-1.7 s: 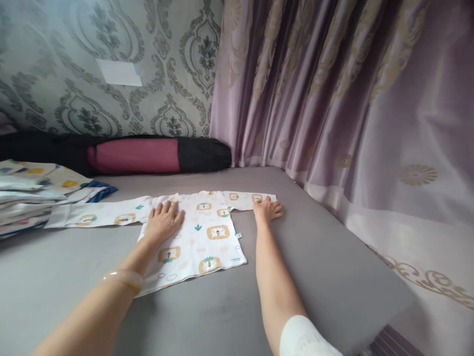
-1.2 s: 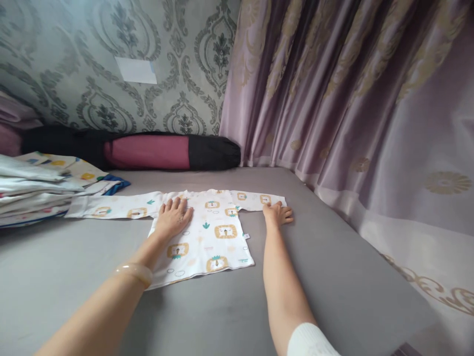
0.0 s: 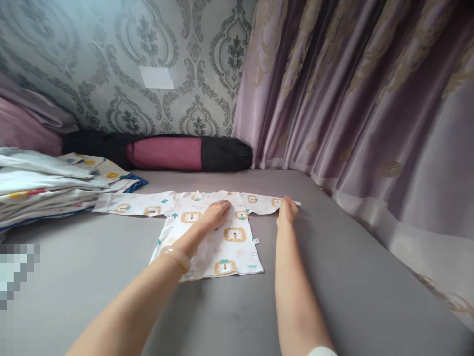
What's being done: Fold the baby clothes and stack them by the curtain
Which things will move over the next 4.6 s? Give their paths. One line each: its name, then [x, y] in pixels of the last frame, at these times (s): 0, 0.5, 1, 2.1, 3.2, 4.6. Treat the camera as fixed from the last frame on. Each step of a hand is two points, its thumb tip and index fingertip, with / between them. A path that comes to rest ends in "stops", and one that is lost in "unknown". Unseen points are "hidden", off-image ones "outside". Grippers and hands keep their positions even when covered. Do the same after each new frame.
left hand: [226, 210]/[233, 207] [247, 208]/[245, 200] [253, 212]/[245, 197] [195, 211]/[199, 203] [190, 200]/[196, 194] [187, 207]/[193, 201]
right hand: [283, 198]/[283, 195] [292, 187]/[291, 185] [288, 179]/[280, 175] [215, 207]/[217, 196] [183, 219]/[190, 200] [222, 202]/[232, 195]

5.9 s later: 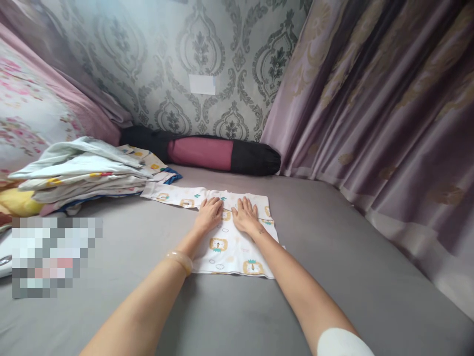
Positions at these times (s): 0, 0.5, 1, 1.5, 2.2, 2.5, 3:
left hand: [221, 208]/[226, 205] [214, 206]/[216, 191] [213, 202]/[213, 190] [225, 207]/[224, 201] [225, 208]/[225, 203] [225, 210]/[223, 206] [222, 230]/[221, 218]
right hand: [233, 208]/[239, 199] [216, 202]/[216, 195] [215, 198]/[215, 191] [239, 205]/[244, 196] [254, 210]/[253, 200] [252, 214]/[254, 205] [231, 224]/[233, 211]

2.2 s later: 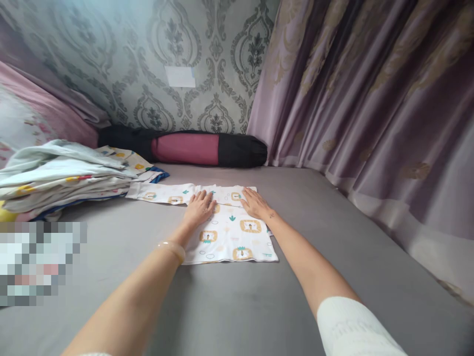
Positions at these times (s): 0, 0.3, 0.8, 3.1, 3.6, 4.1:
left hand: [214, 201]/[214, 197] [214, 203]/[212, 200] [212, 223]/[210, 211] [140, 168]/[136, 168] [179, 164]/[175, 168] [211, 186]/[212, 187]
right hand: [242, 200]/[242, 191] [240, 205]/[243, 196] [219, 216]/[222, 204] [191, 190]/[194, 185] [243, 191]/[235, 187] [246, 192]/[237, 192]

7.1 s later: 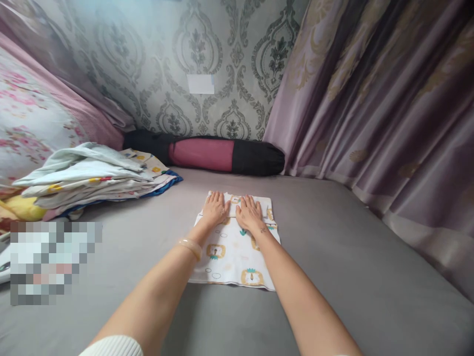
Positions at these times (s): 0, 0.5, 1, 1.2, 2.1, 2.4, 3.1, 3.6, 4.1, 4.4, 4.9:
white baby shirt with lion print: [236, 236] [236, 236] [236, 236] [236, 236] [236, 236] [236, 236] [234, 239] [235, 242] [235, 243] [233, 260] [234, 261]
left hand: [228, 202]/[222, 194] [227, 201]/[220, 193] [228, 203]/[226, 199] [228, 209]/[227, 201] [204, 242]/[205, 226] [191, 258]/[188, 244] [181, 270]/[173, 276] [182, 271]/[184, 263] [179, 276]/[182, 267] [164, 305]/[167, 295] [170, 289]/[173, 283]
right hand: [238, 207]/[242, 197] [248, 201]/[250, 194] [250, 206]/[251, 197] [249, 211]/[249, 202] [264, 252]/[261, 235] [279, 269]/[280, 249] [288, 286]/[292, 292] [289, 286]/[280, 274] [293, 287]/[283, 278] [306, 321]/[294, 313] [301, 299]/[296, 301]

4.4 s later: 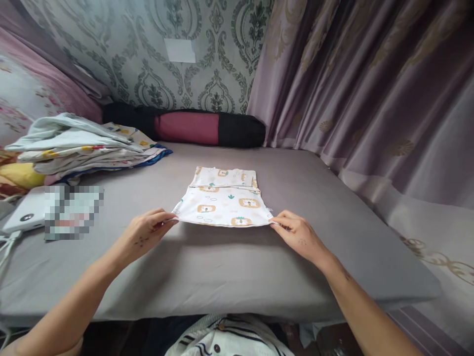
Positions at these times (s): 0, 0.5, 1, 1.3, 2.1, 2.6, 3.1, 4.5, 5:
white baby shirt with lion print: [224, 198] [225, 199] [226, 194] [226, 191] stops
left hand: [177, 222]/[177, 223] [180, 214]/[180, 215] [190, 184]/[188, 189] [193, 176]/[192, 181] [195, 173]/[195, 177] [213, 178]/[210, 172] [221, 184]/[221, 177] [208, 187]/[203, 177] [206, 186]/[204, 181]
right hand: [274, 224]/[267, 224] [272, 215]/[269, 219] [262, 189]/[261, 192] [260, 181]/[260, 183] [259, 177]/[259, 179] [245, 177]/[244, 172] [224, 187]/[222, 177] [246, 186]/[252, 179] [242, 184]/[248, 176]

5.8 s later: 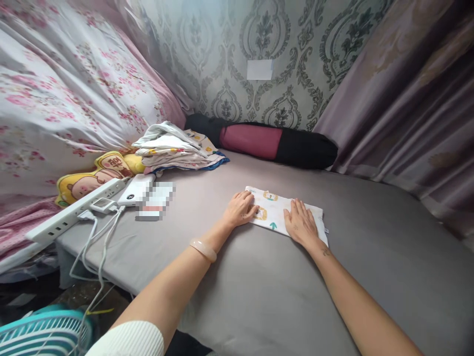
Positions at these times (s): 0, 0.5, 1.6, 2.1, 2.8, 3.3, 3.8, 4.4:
left hand: [258, 207]/[256, 202] [257, 206]/[255, 202] [242, 196]/[246, 194] [238, 193]/[243, 190] [240, 191]/[244, 189] [250, 200]/[253, 194] [256, 204]/[257, 197] [259, 205]/[258, 197]
right hand: [287, 211]/[292, 201] [281, 208]/[286, 199] [255, 201]/[262, 192] [249, 198]/[254, 190] [246, 197]/[248, 189] [255, 202]/[258, 193] [263, 204]/[266, 194] [266, 206]/[268, 196]

